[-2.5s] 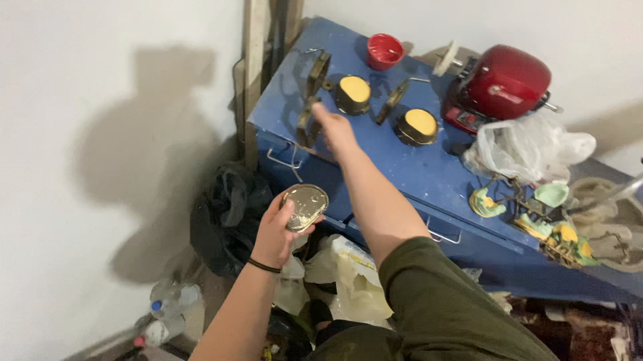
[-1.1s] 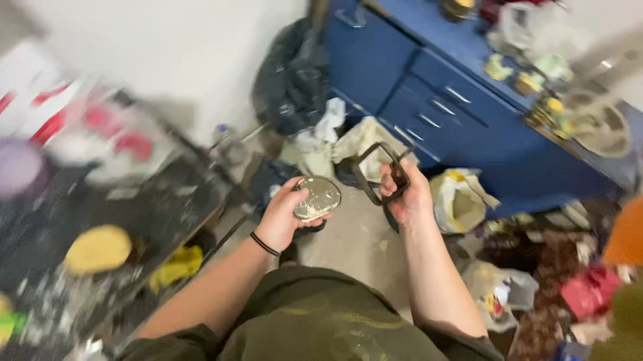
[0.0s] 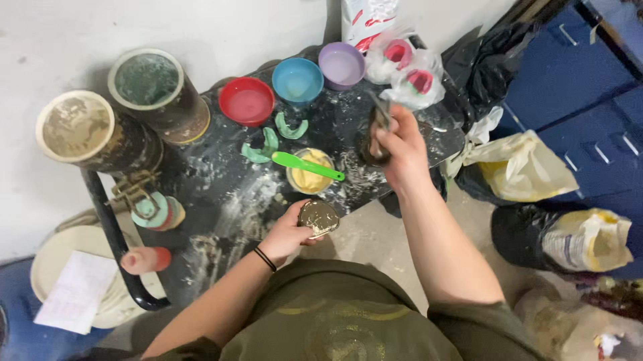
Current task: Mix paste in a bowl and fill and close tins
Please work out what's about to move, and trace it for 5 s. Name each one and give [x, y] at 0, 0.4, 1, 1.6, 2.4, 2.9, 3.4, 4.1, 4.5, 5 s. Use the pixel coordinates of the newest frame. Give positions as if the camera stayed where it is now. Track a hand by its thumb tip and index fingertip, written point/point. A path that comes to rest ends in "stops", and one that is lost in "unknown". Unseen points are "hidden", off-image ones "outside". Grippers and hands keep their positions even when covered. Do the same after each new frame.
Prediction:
brass tin lid: [318, 218] [307, 209] [303, 211] [325, 209] [398, 151] [393, 155] [384, 150] [386, 151] [401, 150] [395, 153]
metal screw clamp frame: [379, 132] [332, 116] [337, 120] stops
left hand: [311, 233]/[311, 202] [303, 229]/[293, 190] [299, 230]/[292, 197] [321, 226]/[320, 187] [389, 166]/[404, 133] [387, 166]/[397, 138] [369, 139]/[359, 128] [375, 143]/[366, 131] [392, 148]/[377, 133] [390, 150]/[373, 133]
right hand: [378, 132]/[390, 113] [326, 127]/[332, 110] [354, 156]/[352, 152] [365, 198]/[346, 206] [437, 184]/[420, 182] [440, 180]/[423, 179] [395, 149]/[401, 149] [396, 152]/[399, 154] [410, 155]/[415, 152] [405, 157]/[410, 156]

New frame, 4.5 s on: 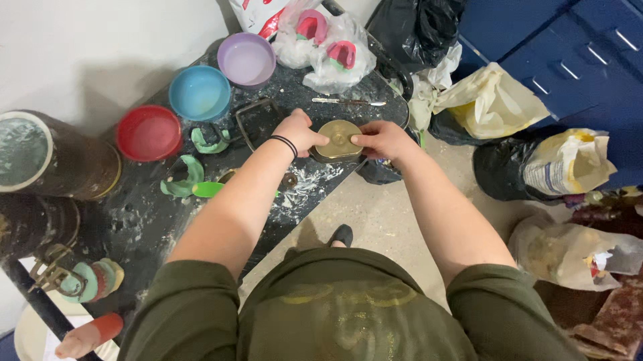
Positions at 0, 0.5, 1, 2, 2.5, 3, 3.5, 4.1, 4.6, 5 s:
left hand: [324, 141]/[307, 126] [324, 143]/[304, 127] [325, 143]/[303, 122] [215, 186]/[186, 157] [265, 226]/[246, 162] [271, 216]/[246, 158] [314, 210]/[282, 152] [362, 175]/[358, 137] [310, 186]/[316, 166] [258, 221]/[259, 194]
right hand: [349, 140]/[357, 133] [347, 142]/[355, 136] [347, 143]/[354, 135] [362, 154]/[351, 167] [277, 216]/[262, 206] [283, 222]/[257, 197] [350, 220]/[335, 176] [400, 217]/[398, 179] [398, 214]/[396, 175] [373, 206]/[366, 167]

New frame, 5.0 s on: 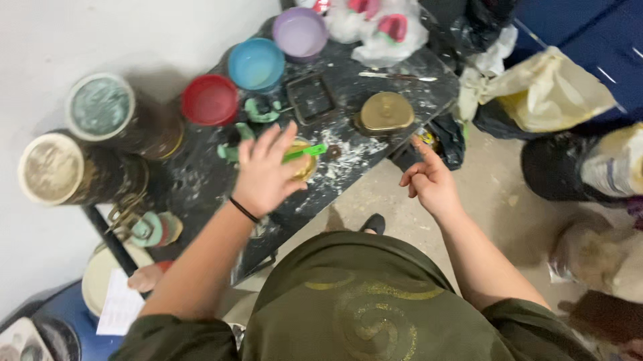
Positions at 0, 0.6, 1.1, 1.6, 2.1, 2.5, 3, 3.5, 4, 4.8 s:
brass tin lid: [387, 111] [387, 111] [385, 111] [379, 115] [382, 112] [368, 118] [387, 112] stops
left hand: [305, 185]/[308, 158] [295, 188]/[288, 182] [388, 123]/[365, 101] [367, 112]/[344, 101] [371, 106]/[348, 91] [312, 128]/[293, 107] [316, 200]/[302, 126] [315, 188]/[301, 125] [298, 184]/[283, 127] [327, 141]/[301, 129]
right hand: [418, 179]/[414, 138] [407, 177]/[402, 134] [391, 105]/[398, 100] [389, 109]/[394, 103] [387, 106]/[376, 93] [390, 124]/[370, 137] [342, 186]/[315, 169] [341, 184]/[311, 173] [361, 174]/[348, 168] [311, 97]/[309, 90]

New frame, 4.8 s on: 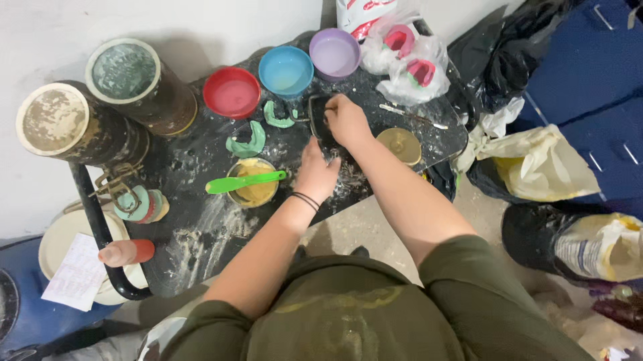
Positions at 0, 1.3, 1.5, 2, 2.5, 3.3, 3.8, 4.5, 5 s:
brass tin lid: [401, 144] [401, 144] [401, 144] [388, 147] [386, 151] [379, 160] [380, 160] [379, 161] [378, 165]
metal screw clamp frame: [320, 120] [361, 156] [355, 147] [343, 141] [379, 136] [380, 156] [381, 155] [379, 160] [382, 165]
brass tin base filled with yellow paste: [401, 155] [401, 155] [401, 155] [379, 156] [382, 164] [375, 172] stops
left hand: [336, 158]/[313, 140] [349, 173]/[352, 166] [345, 163]/[348, 153] [334, 142]/[338, 138] [377, 158]/[373, 125] [373, 187]/[384, 133] [378, 186]/[381, 132] stops
right hand: [330, 112]/[330, 105] [357, 185]/[357, 159] [359, 192]/[350, 164] [392, 177]/[391, 117] [384, 180]/[402, 122] [382, 186]/[391, 120] [384, 186]/[389, 122] [392, 143]/[382, 115] [370, 143]/[387, 134]

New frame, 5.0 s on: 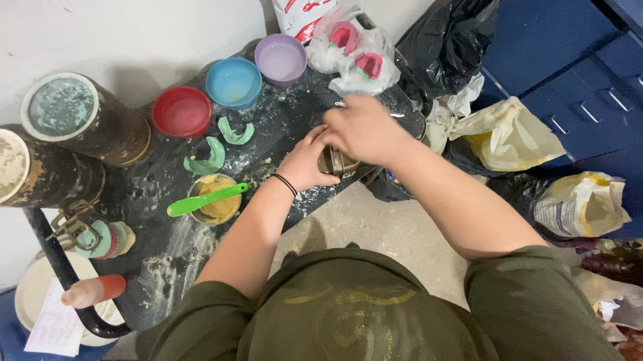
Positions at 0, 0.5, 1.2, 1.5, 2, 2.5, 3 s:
left hand: [340, 178]/[336, 131] [341, 181]/[332, 132] [340, 180]/[334, 145] [338, 181]/[331, 138] [342, 180]/[334, 127] [343, 163]/[327, 146] [339, 160]/[325, 151]
right hand: [318, 141]/[336, 129] [330, 140]/[322, 134] [310, 146]/[311, 127] [327, 150]/[325, 134] [332, 148]/[356, 141] [339, 154]/[347, 131] [341, 151]/[360, 145]

